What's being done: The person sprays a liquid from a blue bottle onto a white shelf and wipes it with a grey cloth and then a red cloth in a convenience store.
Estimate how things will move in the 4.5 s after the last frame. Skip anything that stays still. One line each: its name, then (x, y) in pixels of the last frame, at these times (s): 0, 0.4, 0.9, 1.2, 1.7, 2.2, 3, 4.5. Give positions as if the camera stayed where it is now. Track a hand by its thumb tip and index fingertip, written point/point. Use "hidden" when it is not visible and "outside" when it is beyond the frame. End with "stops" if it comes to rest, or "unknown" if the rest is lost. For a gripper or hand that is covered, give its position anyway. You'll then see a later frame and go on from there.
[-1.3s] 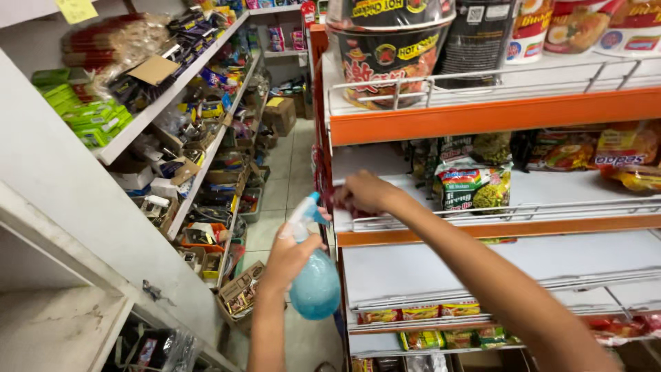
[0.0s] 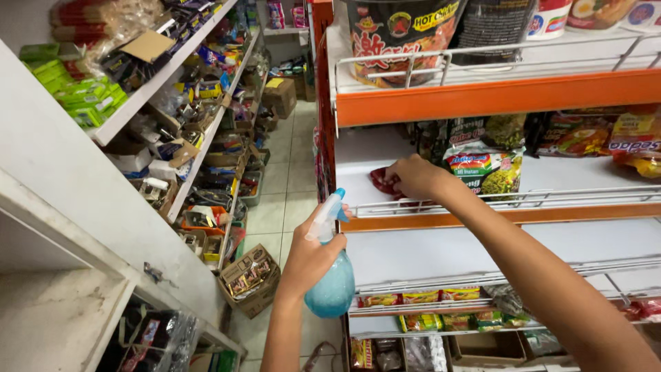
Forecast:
blue spray bottle: (328, 271) (351, 262) (326, 240) (289, 244) (265, 240) (285, 246) (341, 274) (490, 274)
dark red cloth: (390, 184) (390, 180) (359, 200) (374, 195) (389, 182) (385, 180) (337, 189) (595, 365)
left hand: (343, 235)/(343, 192) (363, 231)/(365, 204) (333, 204)/(325, 164) (292, 210)/(285, 172) (262, 207)/(252, 172) (285, 214)/(278, 178) (350, 252)/(356, 220) (513, 295)/(544, 276)
right hand: (399, 183)/(387, 181) (397, 189)/(391, 184) (348, 202)/(342, 191) (369, 193)/(365, 183) (386, 179)/(380, 169) (395, 181)/(376, 171) (330, 187)/(321, 183) (606, 352)/(587, 341)

